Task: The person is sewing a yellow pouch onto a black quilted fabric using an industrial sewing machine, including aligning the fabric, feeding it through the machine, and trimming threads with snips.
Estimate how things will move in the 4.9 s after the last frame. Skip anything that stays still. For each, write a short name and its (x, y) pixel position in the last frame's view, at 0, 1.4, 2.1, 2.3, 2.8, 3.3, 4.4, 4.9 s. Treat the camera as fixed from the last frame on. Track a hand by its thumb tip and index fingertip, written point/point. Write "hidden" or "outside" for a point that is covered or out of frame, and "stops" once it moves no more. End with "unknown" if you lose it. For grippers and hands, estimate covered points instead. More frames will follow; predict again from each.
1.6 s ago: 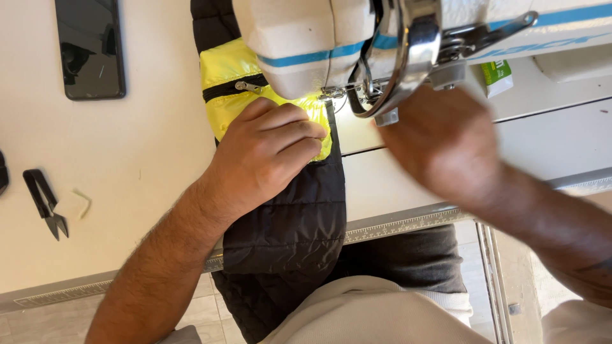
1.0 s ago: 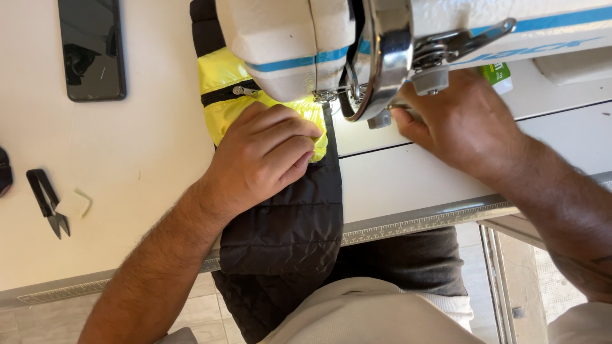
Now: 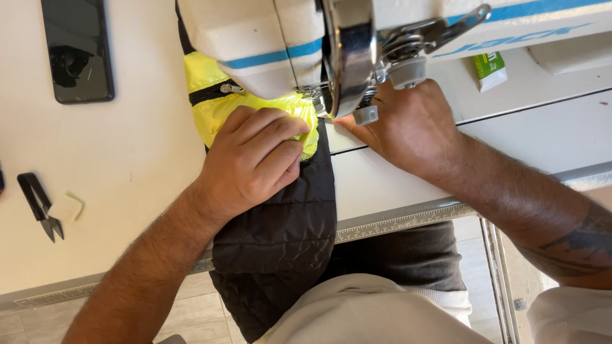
black quilted fabric with yellow zip pouch: (277, 189) (280, 189) (277, 192) (274, 195) stops
metal tweezers: (344, 116) hidden (337, 112) (334, 113) (336, 114) (339, 117) (392, 96) (392, 96)
left hand: (291, 134)/(285, 156) (306, 137)/(294, 157) (306, 137)/(295, 158) (306, 140)/(294, 159) (303, 143)/(292, 163) (308, 146)/(295, 164) (301, 147)/(291, 170) (298, 146)/(287, 168)
right hand: (337, 122)/(372, 95) (332, 110)/(358, 109) (332, 123)/(388, 117) (328, 120)/(367, 125) (331, 120)/(380, 130) (332, 123)/(368, 133) (334, 140)/(334, 137) (331, 145)/(330, 135)

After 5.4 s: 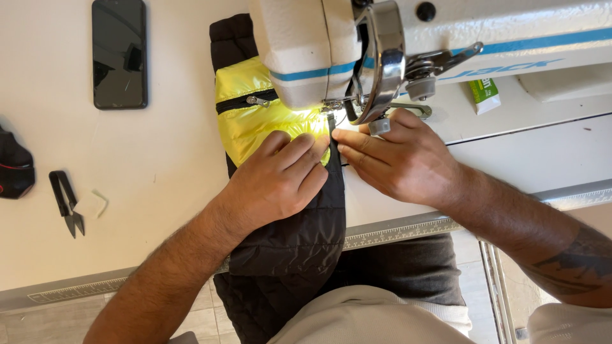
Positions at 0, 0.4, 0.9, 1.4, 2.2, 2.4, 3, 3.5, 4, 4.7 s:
left hand: (315, 155)/(303, 178) (317, 155)/(305, 175) (318, 152)/(307, 172) (315, 149)/(306, 168) (314, 143)/(306, 161) (314, 143)/(308, 157) (313, 148)/(316, 133) (306, 136)/(312, 130) (310, 128)/(309, 137) (314, 129)/(317, 134)
right hand: (344, 154)/(343, 148) (346, 150)/(336, 144) (350, 147)/(335, 143) (350, 146)/(335, 139) (346, 142)/(334, 129) (345, 140)/(333, 126) (343, 158)/(341, 148) (342, 158)/(334, 148) (342, 155)/(347, 151) (389, 120)/(401, 99)

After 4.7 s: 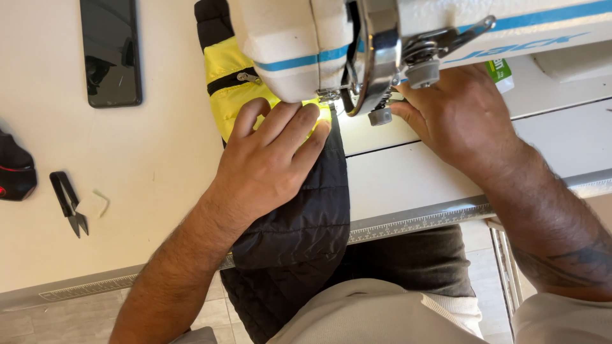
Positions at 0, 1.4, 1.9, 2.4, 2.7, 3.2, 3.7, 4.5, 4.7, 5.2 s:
metal tweezers: (397, 97) hidden (361, 119) (357, 124) (357, 125) (356, 119) (354, 119) (357, 122) (356, 124) (352, 128)
left hand: (311, 122)/(315, 128) (322, 123)/(324, 137) (313, 127)/(306, 165) (316, 131)/(308, 166) (323, 129)/(310, 162) (322, 132)/(309, 165) (325, 134)/(310, 167) (324, 137)/(307, 169) (324, 136)/(308, 169) (325, 144)/(311, 170)
right hand: (393, 109)/(405, 85) (354, 145)/(399, 126) (338, 133)/(394, 142) (335, 135)/(385, 138) (336, 137)/(390, 142) (339, 131)/(395, 142) (336, 127)/(389, 135) (338, 132)/(395, 143) (336, 133)/(389, 140) (335, 136)/(385, 142)

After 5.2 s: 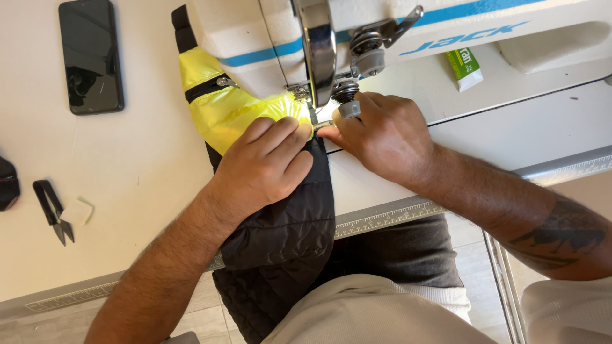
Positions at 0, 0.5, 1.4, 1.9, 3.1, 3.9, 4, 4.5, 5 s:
black quilted fabric with yellow zip pouch: (277, 190) (275, 190) (272, 190) (270, 188) (270, 180) (270, 176) stops
metal tweezers: (330, 123) (345, 111) (376, 86) (376, 86) (376, 86) (373, 90) (374, 90) (353, 101) (328, 119)
left hand: (301, 138)/(290, 164) (299, 139)/(288, 167) (295, 139)/(285, 165) (290, 132)/(283, 162) (284, 119)/(278, 150) (280, 96)/(268, 130) (279, 95)/(268, 130) (286, 96)/(287, 113) (287, 96)/(284, 117)
right hand: (315, 132)/(363, 136) (348, 109)/(372, 99) (320, 141)/(309, 132) (322, 139)/(309, 128) (326, 145)/(318, 126) (372, 105)/(379, 84) (374, 106)/(377, 85) (365, 116)/(374, 101) (328, 123)/(342, 112)

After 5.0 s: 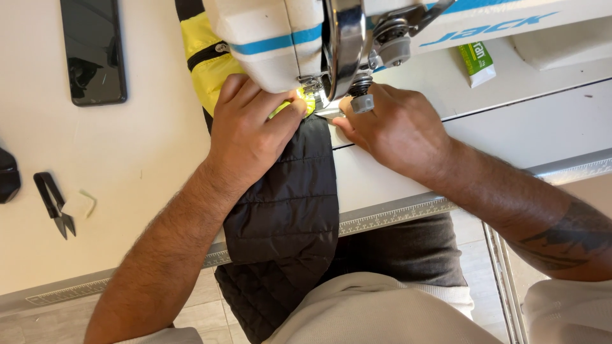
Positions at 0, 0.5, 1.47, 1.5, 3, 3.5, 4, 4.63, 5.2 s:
metal tweezers: (337, 114) (332, 113) (333, 111) (333, 111) (399, 79) stops
left hand: (295, 89)/(292, 111) (300, 92)/(292, 110) (303, 95)/(300, 109) (303, 96)/(300, 109) (300, 96)/(298, 112) (302, 98)/(291, 114) (299, 94)/(286, 110) (296, 87)/(281, 107) (293, 85)/(280, 104)
right hand: (336, 118)/(350, 107) (333, 115)/(354, 113) (333, 114)/(347, 102) (332, 114)/(347, 104) (329, 128)/(325, 125) (327, 128)/(325, 124) (333, 127)/(322, 122) (334, 129)/(321, 121) (323, 151)/(314, 126)

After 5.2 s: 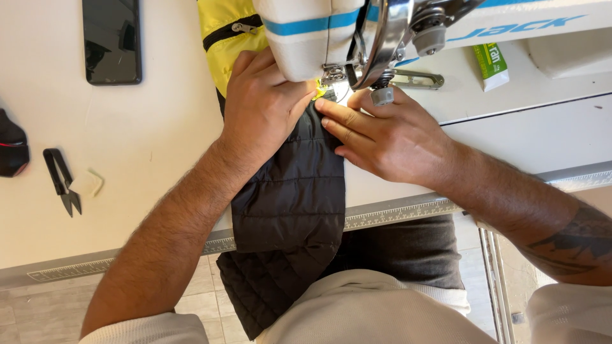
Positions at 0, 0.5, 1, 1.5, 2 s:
left hand: (310, 77)/(297, 95) (312, 84)/(297, 101) (316, 89)/(307, 92) stops
right hand: (336, 144)/(328, 119) (339, 139)/(339, 119) (342, 132)/(340, 110) (344, 127)/(342, 110) (348, 126)/(339, 112)

